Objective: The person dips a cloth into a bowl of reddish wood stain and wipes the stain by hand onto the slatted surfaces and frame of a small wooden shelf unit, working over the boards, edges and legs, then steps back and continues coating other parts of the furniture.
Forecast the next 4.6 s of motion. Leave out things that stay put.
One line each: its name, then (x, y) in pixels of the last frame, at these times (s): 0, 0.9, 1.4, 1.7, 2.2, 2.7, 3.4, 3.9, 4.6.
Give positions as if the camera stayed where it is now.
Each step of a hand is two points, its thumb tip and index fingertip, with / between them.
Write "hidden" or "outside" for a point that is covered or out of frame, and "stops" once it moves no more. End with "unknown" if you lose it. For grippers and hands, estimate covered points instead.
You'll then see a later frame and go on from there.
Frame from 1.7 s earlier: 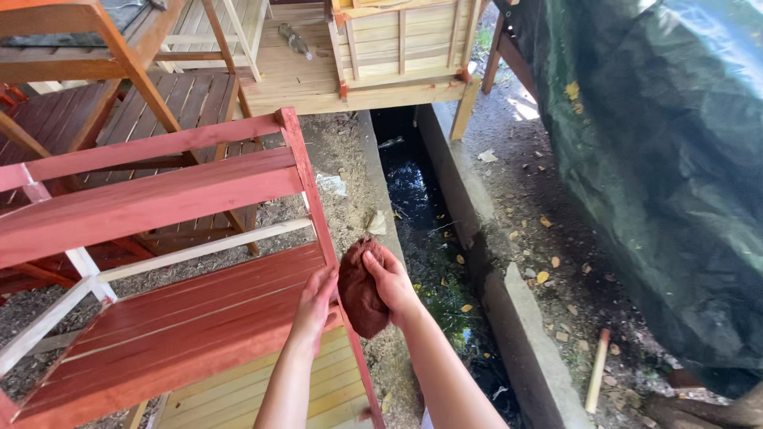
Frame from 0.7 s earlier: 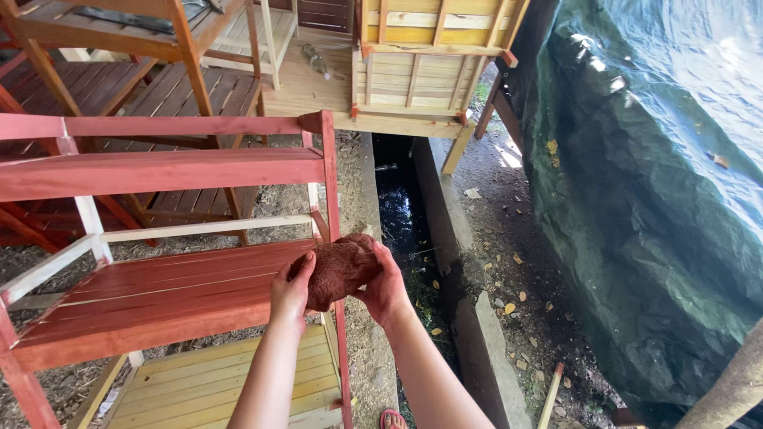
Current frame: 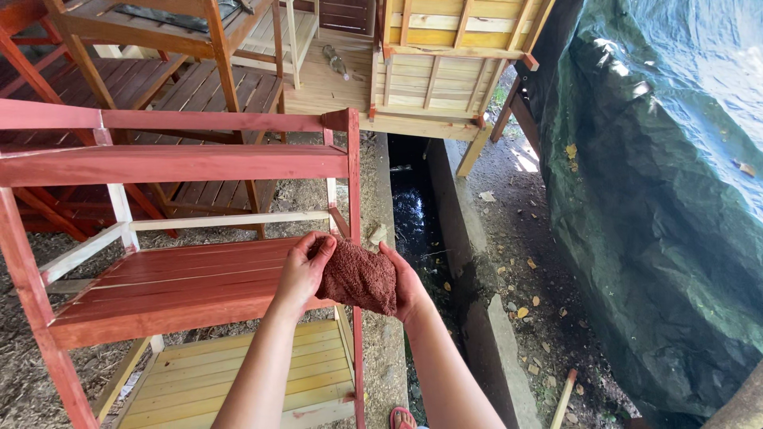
reddish-brown stain-soaked cloth: (356, 276) (397, 285) (390, 281) (392, 270) (376, 174) (367, 236) (398, 225) (348, 144) (352, 284)
left hand: (335, 240)/(338, 247) (385, 248)/(378, 240) (365, 252)/(380, 244) (323, 263)/(327, 261) (315, 271)/(321, 266) (308, 280)/(312, 273) (350, 245)/(348, 237) (318, 231)/(316, 221) (313, 251)/(309, 243)
right hand: (383, 244)/(357, 253) (405, 256)/(390, 250) (395, 265)/(396, 246) (396, 258)/(405, 238) (375, 180)/(382, 158) (360, 246)/(362, 226) (403, 219)/(405, 207) (348, 146)/(354, 127) (348, 272)/(344, 261)

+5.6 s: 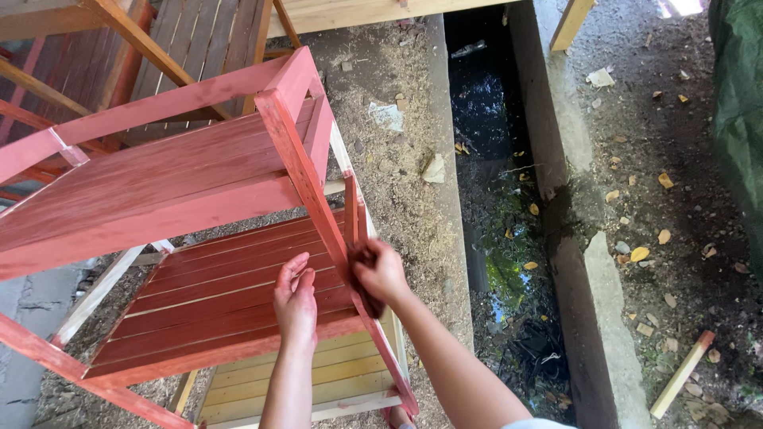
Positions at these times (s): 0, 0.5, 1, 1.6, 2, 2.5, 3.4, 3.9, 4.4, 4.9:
reddish-brown stain-soaked cloth: (366, 274) (364, 258) (303, 106) (379, 324) (366, 292) (367, 281) (388, 332) (383, 317) (397, 365) (410, 396)
left hand: (309, 271)/(306, 256) (310, 270)/(308, 256) (297, 266)/(295, 252) (322, 293)/(319, 278) (329, 317)/(327, 303) (340, 329)/(339, 315) (368, 333)/(368, 322) (370, 345)/(373, 329) (364, 360)/(359, 340) (367, 386)/(365, 371)
right hand: (356, 263)/(357, 250) (358, 258)/(348, 243) (301, 117)/(295, 82) (372, 308)/(371, 291) (367, 290)/(363, 273) (369, 285)/(365, 266) (389, 325)/(382, 307) (387, 320)/(379, 303) (397, 362)/(390, 347) (407, 386)/(402, 373)

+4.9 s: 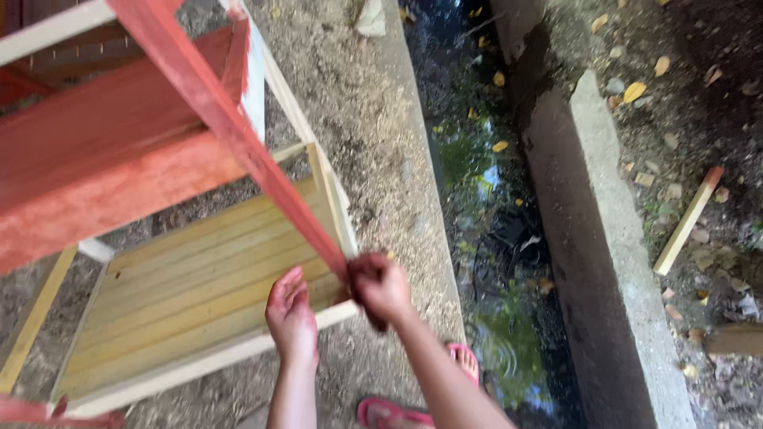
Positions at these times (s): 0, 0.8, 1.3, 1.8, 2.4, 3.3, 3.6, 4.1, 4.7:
reddish-brown stain-soaked cloth: (367, 286) (370, 299) (402, 334) (396, 308) (410, 303) (378, 206) (352, 187) (87, 287) outside
left hand: (304, 285)/(299, 267) (328, 311)/(328, 293) (342, 316)/(332, 292) (347, 329)/(342, 306) (334, 284)/(350, 248) (263, 145)/(334, 116) (266, 139)/(311, 118) (6, 248)/(69, 220) outside
right hand: (361, 274)/(352, 260) (377, 300)/(369, 283) (396, 321)/(394, 308) (405, 305)/(422, 264) (397, 308)/(464, 192) (307, 268)/(437, 86) (272, 253)/(347, 29) outside/(10, 159) outside

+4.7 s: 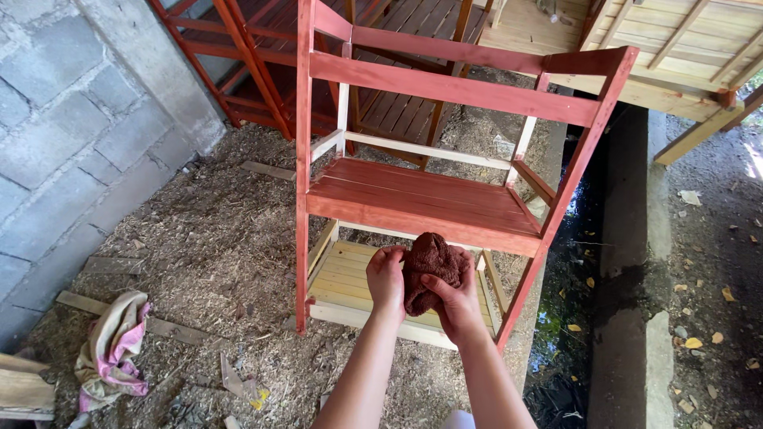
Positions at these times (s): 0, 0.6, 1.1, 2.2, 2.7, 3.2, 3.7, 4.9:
reddish-brown stain-soaked cloth: (429, 269) (398, 229) (383, 229) (289, 164) (274, 158) (260, 154) (263, 147) (357, 354)
left hand: (398, 252)/(403, 251) (369, 221)/(373, 220) (355, 223)/(360, 222) (267, 165)/(274, 164) (262, 129)/(269, 132) (252, 128)/(278, 150) (250, 116)/(277, 147) (363, 331)/(384, 336)
right hand: (426, 280)/(449, 251) (394, 241)/(414, 207) (378, 237)/(396, 198) (293, 168)/(302, 150) (274, 157)/(284, 142) (263, 141)/(280, 140) (287, 132)/(291, 131) (388, 363)/(403, 365)

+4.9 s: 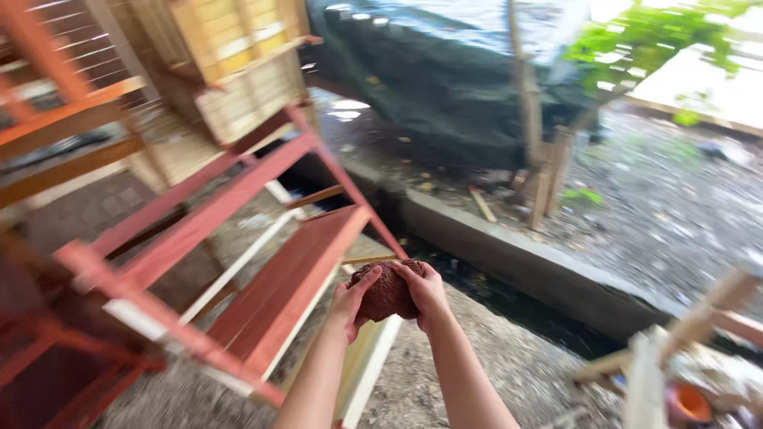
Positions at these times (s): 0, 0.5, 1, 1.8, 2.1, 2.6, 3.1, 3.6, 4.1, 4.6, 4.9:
reddish-brown stain-soaked cloth: (387, 291) (612, 348) (747, 428) outside outside (725, 425) (615, 375) (464, 327) (259, 334) (190, 370) (145, 338)
left hand: (377, 271)/(380, 275) (621, 321)/(602, 321) (761, 397)/(730, 390) (754, 390)/(725, 410) outside (745, 400)/(715, 389) (618, 332)/(596, 333) (444, 286)/(463, 300) (215, 322)/(256, 310) (150, 377)/(187, 352) (140, 332)/(132, 335)
right hand: (398, 264)/(399, 265) (645, 329)/(642, 331) outside outside outside outside (659, 345)/(622, 347) (487, 287)/(468, 305) (275, 293)/(269, 307) (210, 323)/(216, 332) (233, 310)/(234, 311)

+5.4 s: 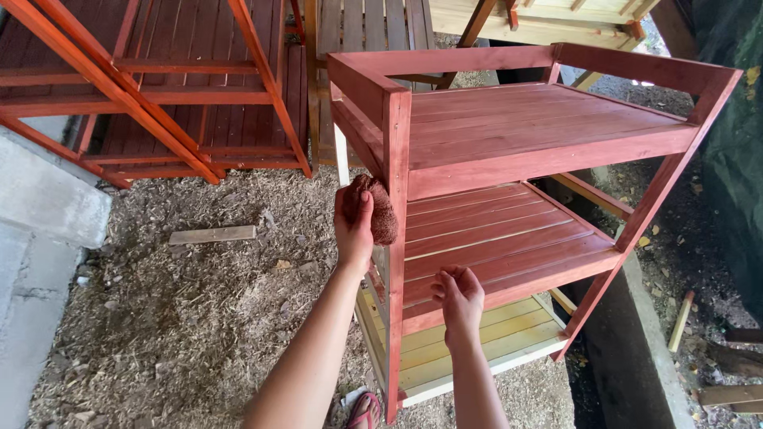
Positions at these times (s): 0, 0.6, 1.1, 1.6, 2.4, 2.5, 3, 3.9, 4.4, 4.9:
reddish-brown stain-soaked cloth: (374, 209) (373, 167) (382, 193) (383, 313) (391, 331) (391, 322) (388, 281) (373, 284) (380, 333) (382, 375)
left hand: (368, 197)/(366, 188) (384, 160)/(369, 142) (387, 178)/(377, 165) (389, 295)/(373, 284) (403, 322)/(385, 304) (400, 312)/(384, 295) (391, 277)/(378, 261) (378, 285)/(365, 271) (382, 321)/(371, 311) (382, 361)/(371, 350)
right hand: (444, 273)/(443, 272) (430, 262)/(428, 261) (444, 256)/(443, 253) (452, 303)/(452, 299) (440, 354)/(441, 348) (441, 357)/(442, 351) (432, 329)/(434, 325) (433, 343)/(434, 339) (426, 347)/(427, 342) (433, 346)/(435, 337)

